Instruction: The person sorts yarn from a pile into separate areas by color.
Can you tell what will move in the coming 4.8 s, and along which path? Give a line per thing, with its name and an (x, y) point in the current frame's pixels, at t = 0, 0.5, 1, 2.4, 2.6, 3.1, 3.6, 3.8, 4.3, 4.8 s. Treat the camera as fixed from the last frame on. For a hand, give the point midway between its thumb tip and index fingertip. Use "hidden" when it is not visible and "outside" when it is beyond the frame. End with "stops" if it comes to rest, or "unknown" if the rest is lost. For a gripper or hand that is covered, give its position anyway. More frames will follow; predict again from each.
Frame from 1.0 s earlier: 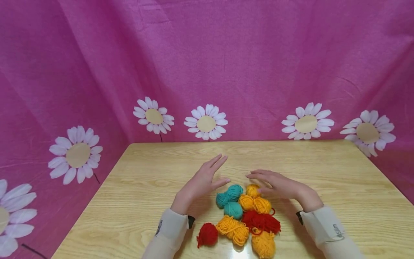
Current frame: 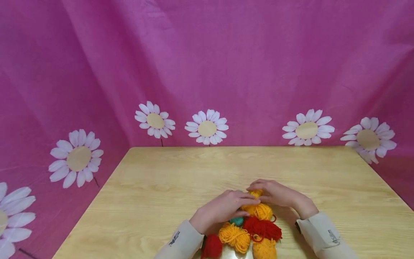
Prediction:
small yellow yarn ball: (256, 195) (256, 194) (260, 189) (289, 168) (291, 168) (294, 168) (294, 171) stops
right hand: (252, 191) (252, 192) (258, 186) (285, 167) (287, 167) (290, 167) (290, 170) stops

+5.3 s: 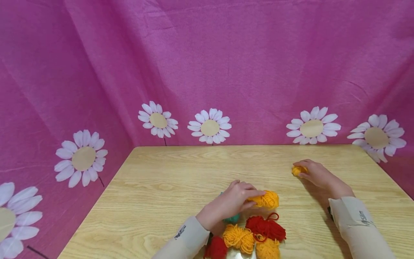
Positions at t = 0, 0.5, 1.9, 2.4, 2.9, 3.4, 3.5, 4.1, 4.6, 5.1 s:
yellow yarn skein: (264, 199) (267, 194) (278, 179) (278, 176) (285, 172) (286, 174) stops
left hand: (261, 196) (263, 192) (275, 176) (277, 173) (282, 169) stops

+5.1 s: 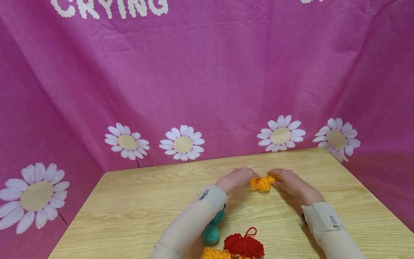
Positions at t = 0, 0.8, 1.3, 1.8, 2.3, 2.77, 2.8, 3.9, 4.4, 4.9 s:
teal yarn skein: (218, 216) (218, 216) (218, 216) (218, 216) (218, 216) (211, 216) (211, 216) (195, 189) (192, 187) (192, 187)
left hand: (256, 181) (248, 182) (232, 194) (220, 206) (216, 210) (217, 210) (217, 210) (199, 185) (197, 182) (196, 182)

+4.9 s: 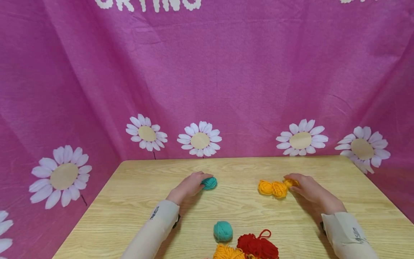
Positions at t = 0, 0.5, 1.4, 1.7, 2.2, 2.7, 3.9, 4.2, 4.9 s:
right hand: (285, 182) (285, 181) (278, 179) (269, 181) (253, 189) (233, 205) (220, 229) stops

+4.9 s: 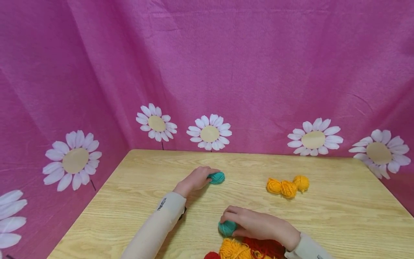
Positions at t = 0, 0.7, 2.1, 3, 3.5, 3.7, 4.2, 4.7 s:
teal yarn ball: (228, 227) (227, 218) (228, 188) (229, 183) stops
left hand: (218, 173) (218, 174) (218, 174) (218, 173) (218, 174) (218, 173) (217, 172) (223, 195)
right hand: (228, 226) (227, 217) (228, 187) (227, 182) stops

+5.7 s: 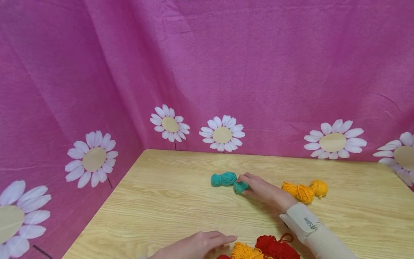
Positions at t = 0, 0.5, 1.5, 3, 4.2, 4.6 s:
red yarn ball: (223, 257) (225, 257) (221, 256) (183, 192) (176, 182) (176, 183)
left hand: (234, 249) outside outside (190, 188) (183, 179) (182, 179)

